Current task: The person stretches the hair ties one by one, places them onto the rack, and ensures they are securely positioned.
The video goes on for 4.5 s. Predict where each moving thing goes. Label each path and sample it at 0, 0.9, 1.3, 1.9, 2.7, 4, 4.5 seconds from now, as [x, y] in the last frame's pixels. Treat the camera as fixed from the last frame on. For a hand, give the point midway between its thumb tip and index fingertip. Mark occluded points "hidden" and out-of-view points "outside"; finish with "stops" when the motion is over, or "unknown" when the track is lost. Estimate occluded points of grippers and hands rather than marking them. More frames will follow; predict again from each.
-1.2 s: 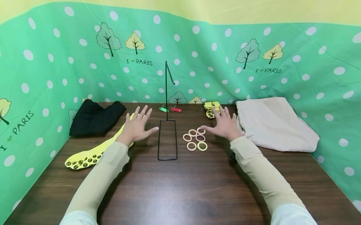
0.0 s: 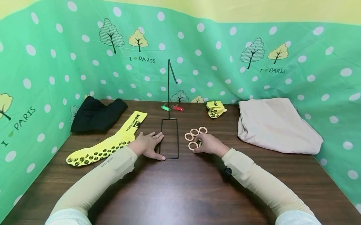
peach hair tie: [193, 146] [192, 141] [190, 126] [183, 94] [173, 73] stops
right hand: [200, 149] [200, 144] [198, 129] [191, 97] [181, 73] [198, 119] [200, 131]

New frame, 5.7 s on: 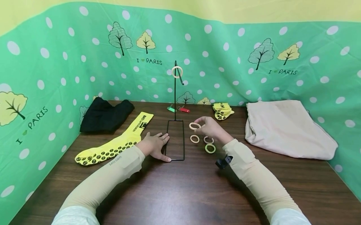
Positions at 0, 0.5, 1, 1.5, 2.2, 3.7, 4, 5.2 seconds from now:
peach hair tie: [195, 126] [191, 119] [191, 111] [185, 87] [177, 73] stops
right hand: [200, 128] [197, 121] [197, 114] [191, 89] [185, 76] [213, 120] [217, 127] [213, 133]

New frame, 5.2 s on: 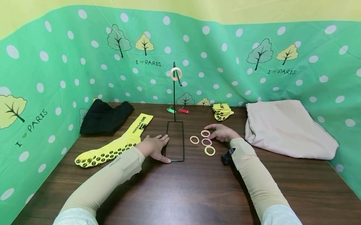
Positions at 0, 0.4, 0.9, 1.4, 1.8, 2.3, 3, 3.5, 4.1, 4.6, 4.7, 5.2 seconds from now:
peach hair tie: [205, 133] [206, 133] [198, 124] [189, 117] [186, 100] [179, 84] [177, 78] stops
right hand: [212, 134] [211, 135] [203, 126] [195, 120] [192, 102] [184, 83] [190, 88] [193, 107] [197, 124] [198, 134] [198, 137] [201, 141]

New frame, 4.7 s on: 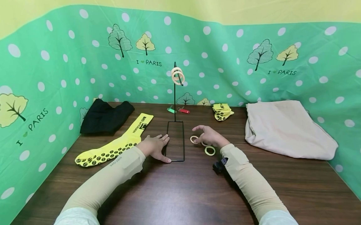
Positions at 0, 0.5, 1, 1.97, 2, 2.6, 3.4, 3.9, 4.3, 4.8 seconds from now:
peach hair tie: [195, 139] [195, 139] [194, 140] [185, 131] [185, 131] [183, 117] [181, 85] [178, 79] stops
right hand: [199, 137] [201, 141] [201, 143] [191, 133] [191, 133] [189, 119] [188, 86] [189, 85] [196, 97] [201, 113]

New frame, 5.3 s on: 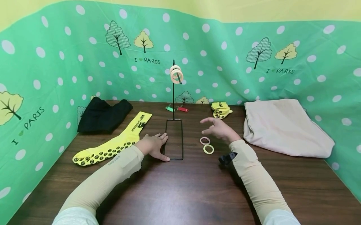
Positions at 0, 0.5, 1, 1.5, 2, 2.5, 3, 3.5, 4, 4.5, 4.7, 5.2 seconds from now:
pink hair tie: [205, 141] [205, 141] [206, 140] [200, 133] [190, 118] [186, 95] [180, 80] stops
right hand: [207, 128] [213, 140] [213, 143] [206, 135] [196, 121] [194, 97] [186, 81] [193, 89] [201, 104] [206, 116] [208, 122] [211, 136]

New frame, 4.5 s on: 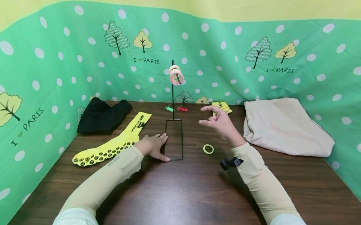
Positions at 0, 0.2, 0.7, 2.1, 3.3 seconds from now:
yellow hair tie: [208, 149] [208, 149] [208, 149] [200, 142] [181, 89]
right hand: [206, 116] [207, 122] [211, 136] [206, 144] [189, 93]

